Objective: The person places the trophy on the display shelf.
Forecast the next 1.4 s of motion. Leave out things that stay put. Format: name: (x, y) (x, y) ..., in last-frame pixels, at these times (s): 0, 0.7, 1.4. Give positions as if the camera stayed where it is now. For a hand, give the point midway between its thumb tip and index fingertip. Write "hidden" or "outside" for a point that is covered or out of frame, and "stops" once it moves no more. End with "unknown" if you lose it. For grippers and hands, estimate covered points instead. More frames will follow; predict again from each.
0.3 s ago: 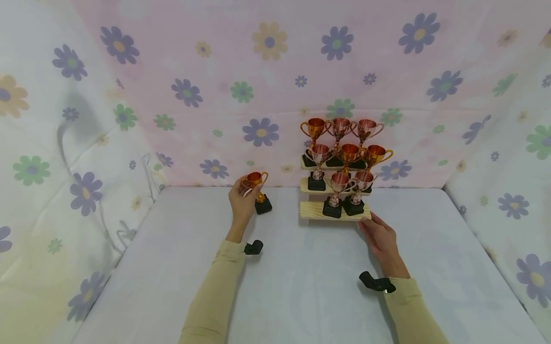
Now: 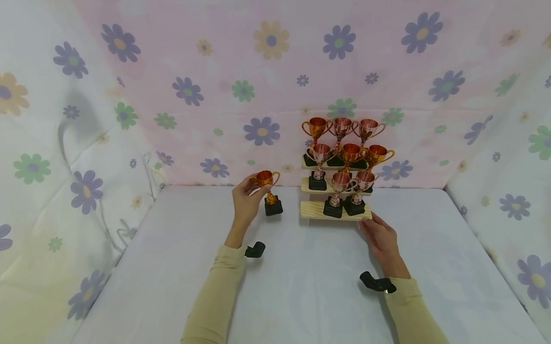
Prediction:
small gold trophy with black base: (269, 192) (306, 194) (313, 191)
left hand: (261, 180) (303, 183) (311, 178)

